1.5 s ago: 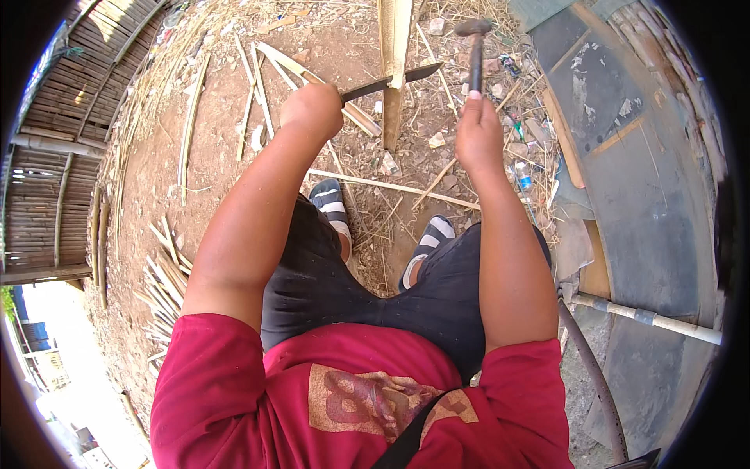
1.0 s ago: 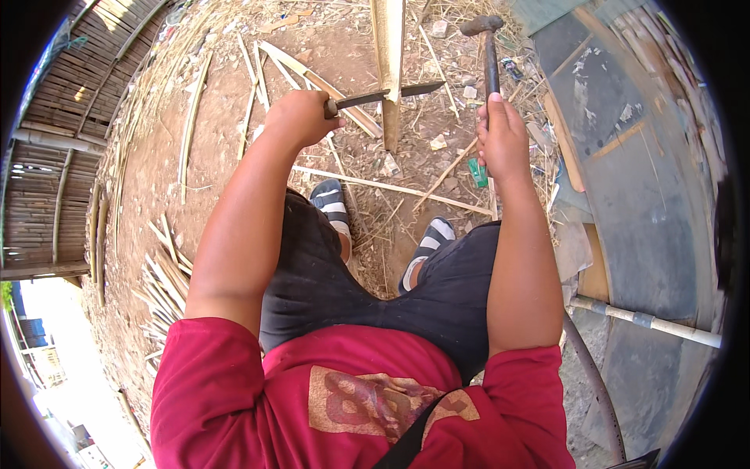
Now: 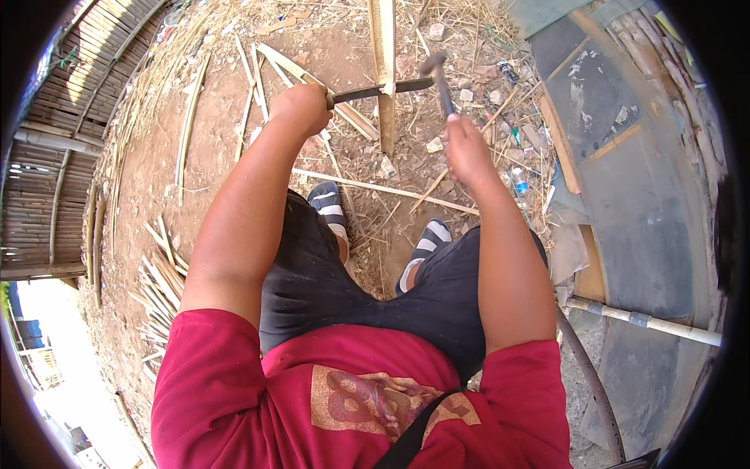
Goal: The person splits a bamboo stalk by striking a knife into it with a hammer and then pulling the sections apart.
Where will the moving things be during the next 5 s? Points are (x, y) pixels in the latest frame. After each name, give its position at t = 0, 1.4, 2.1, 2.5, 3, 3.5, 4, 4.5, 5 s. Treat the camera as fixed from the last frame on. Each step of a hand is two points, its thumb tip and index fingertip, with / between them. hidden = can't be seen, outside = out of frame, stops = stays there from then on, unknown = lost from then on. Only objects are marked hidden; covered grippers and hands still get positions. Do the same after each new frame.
wooden-handled knife: (361, 93) (362, 98) (356, 99) (354, 102) (357, 107) (357, 109) (358, 113) (360, 110) (361, 107)
hammer: (443, 91) (465, 70) (448, 85) (429, 98) (443, 70) (458, 64) (451, 78) (429, 97) (435, 89)
left hand: (325, 114)/(317, 108) (327, 114)/(324, 111) (320, 116)/(319, 113) (319, 118)/(318, 115) (321, 121)/(320, 118) stops
right hand: (458, 113)/(449, 135) (463, 102)/(448, 123) (455, 106)/(447, 127) (443, 113)/(439, 132) (453, 100)/(437, 122) (457, 99)/(438, 120) (446, 112)/(433, 133) (439, 121)/(428, 141) (437, 110)/(426, 133)

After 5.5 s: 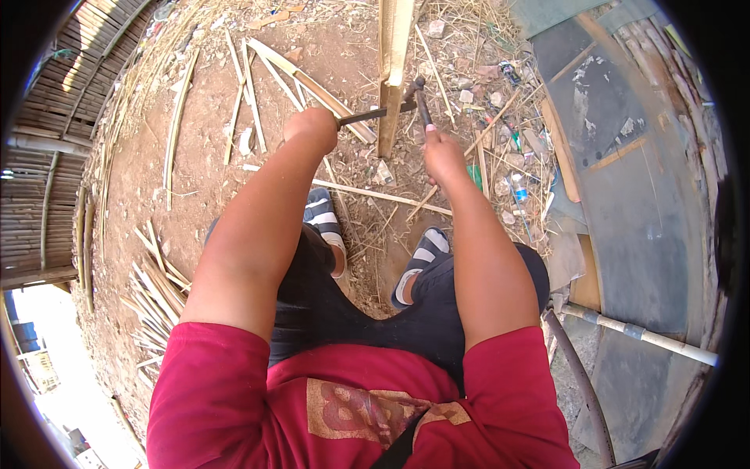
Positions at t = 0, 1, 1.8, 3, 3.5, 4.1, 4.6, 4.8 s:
wooden-handled knife: (360, 116) (358, 122) (354, 121) (351, 134) stops
hammer: (423, 108) (416, 96) (416, 134) (411, 129) (430, 140) (383, 121) (387, 105) (372, 128)
bamboo stalk: (393, 70) (393, 77) (375, 73) (367, 80) (379, 80) (386, 72) (388, 63) (385, 70)
left hand: (326, 133)/(324, 128) (322, 139)/(323, 136) (321, 142)/(325, 139) (318, 149)/(317, 146) (335, 157)/(327, 150) (345, 155)/(336, 151) (344, 157)/(339, 152) (340, 160)/(337, 155)
right hand: (433, 120)/(428, 144) (429, 116)/(421, 138) (425, 142)/(424, 158) (423, 136)/(420, 151) (450, 162)/(461, 180) (399, 140)/(406, 159) (395, 138)/(394, 158) (388, 145)/(393, 164)

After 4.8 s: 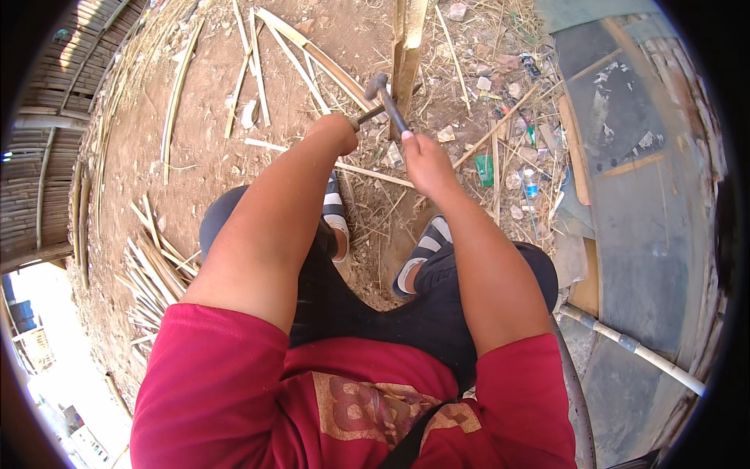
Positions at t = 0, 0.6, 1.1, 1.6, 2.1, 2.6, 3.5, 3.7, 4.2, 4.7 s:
wooden-handled knife: (368, 115) (371, 116) (374, 97) (392, 84) (382, 86) (378, 87) (373, 95) stops
hammer: (391, 110) (447, 98) (501, 107) (482, 85) (485, 66) (473, 59) (440, 96) (451, 78) (460, 72) (465, 58)
bamboo stalk: (408, 49) (432, 55) (415, 48) (446, 49) (430, 47) (419, 48) (415, 49) (415, 46) (418, 54) (407, 57)
left hand: (351, 140)/(348, 135) (347, 139)/(343, 131) (345, 115)/(336, 103) (361, 99)/(350, 89) (346, 99)/(342, 96) (342, 102)/(337, 99) (342, 107)/(338, 104) (341, 109)/(338, 106) (346, 110)/(338, 109) (342, 111)/(334, 112)
right hand: (408, 130)/(409, 150) (472, 119)/(481, 150) (522, 122)/(533, 151) (487, 105)/(482, 126) (480, 90)/(473, 105) (467, 87)/(461, 105) (448, 110)/(445, 125) (455, 99)/(450, 115) (459, 94)/(454, 110) (459, 84)/(453, 99)

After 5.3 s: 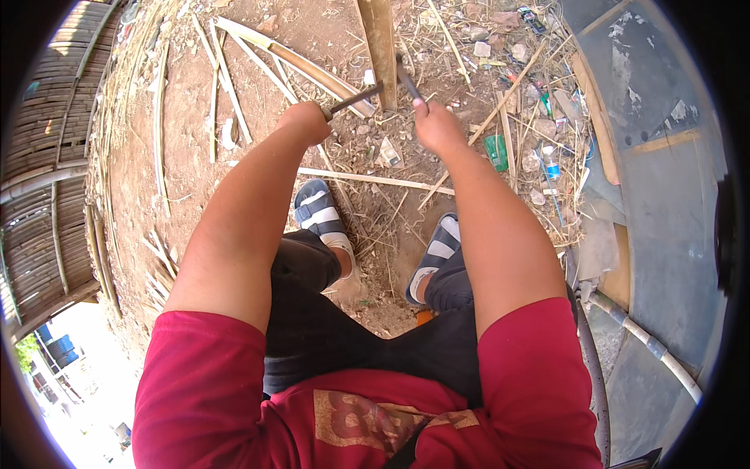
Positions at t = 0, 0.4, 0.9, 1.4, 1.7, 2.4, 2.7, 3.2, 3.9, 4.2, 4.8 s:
wooden-handled knife: (350, 101) (348, 104) (348, 108) (352, 117) (354, 123) (348, 98) (331, 87) (320, 57) (408, 33) (441, 44) (482, 75)
hammer: (408, 83) (428, 48) (406, 90) (415, 109) (429, 80) (455, 107) (463, 130) (447, 131) (514, 61) (544, 70) (560, 96)
bamboo stalk: (379, 41) (371, 50) (360, 41) (386, 45) (415, 57) (422, 92) (517, 137) (459, 113) stops
split bamboo strip: hidden hidden hidden (360, 42) (359, 53) (304, 33) stops
left hand: (320, 130)/(320, 126) (321, 129)/(315, 128) (319, 131)/(312, 131) (321, 139)/(324, 134) (325, 144)/(321, 140) (337, 129)/(324, 129) (325, 119)/(312, 120) (323, 71)/(316, 87) (432, 25)/(457, 58) (431, 41)/(456, 81) (376, 134)/(356, 118)
right hand: (424, 92)/(425, 107) (432, 80)/(430, 97) (419, 105)/(422, 121) (423, 117)/(428, 131) (432, 93)/(424, 112) (458, 83)/(460, 87) (472, 122)/(467, 120) (434, 115)/(435, 120) (463, 72)/(471, 80) (500, 74)/(502, 83) (528, 92)/(526, 99)

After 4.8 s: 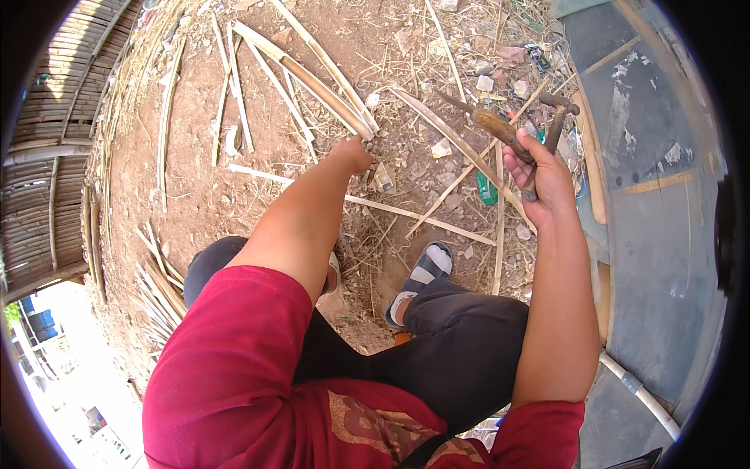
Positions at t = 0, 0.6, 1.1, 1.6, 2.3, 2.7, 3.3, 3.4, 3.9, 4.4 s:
wooden-handled knife: (477, 114) (461, 118) (469, 122) (471, 111) (489, 49) outside hidden hidden hidden hidden
hammer: (551, 138) (543, 133) (547, 136) (555, 130) (621, 143) (697, 198) hidden hidden hidden hidden
bamboo stalk: (305, 77) (306, 79) (303, 84) (237, 40) (204, 40) (260, 18) (266, 24) (263, 19) (265, 15) (264, 29)
left hand: (373, 158)/(356, 140) (368, 158)/(358, 143) (362, 160)/(347, 158) (234, 41)/(213, 51) unknown
right hand: (519, 133)/(517, 140) (512, 133)/(511, 141) (516, 137)/(516, 143) (519, 125)/(515, 127) (579, 107)/(559, 105) (664, 139)/(630, 131) unknown

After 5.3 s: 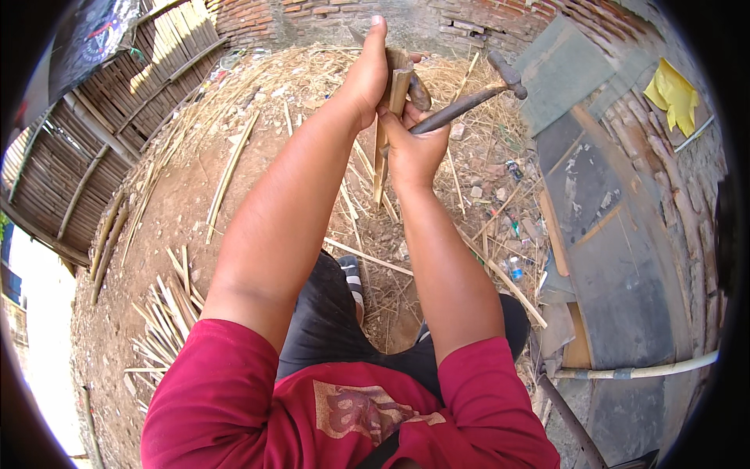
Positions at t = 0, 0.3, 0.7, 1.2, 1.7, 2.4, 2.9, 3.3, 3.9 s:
wooden-handled knife: (396, 67) (352, 71) (270, 153) (233, 138) (277, 103) (309, 97) stops
hammer: (459, 108) (447, 103) (462, 100) (445, 95) (437, 91) stops
bamboo stalk: (386, 129) (377, 120) (386, 121) (368, 120) (358, 116) (357, 117) stops
left hand: (380, 26)/(419, 62) (338, 25)/(373, 58) (267, 164)/(266, 153) (223, 208)/(209, 173) (248, 191)/(242, 138) (278, 172)/(270, 125) (271, 157)/(265, 121) (272, 162)/(265, 126) (272, 160)/(264, 119)
right hand: (384, 110)/(408, 101) (379, 106)/(410, 107) (394, 97)/(421, 102) (377, 94)/(406, 97) (364, 95)/(395, 96) stops

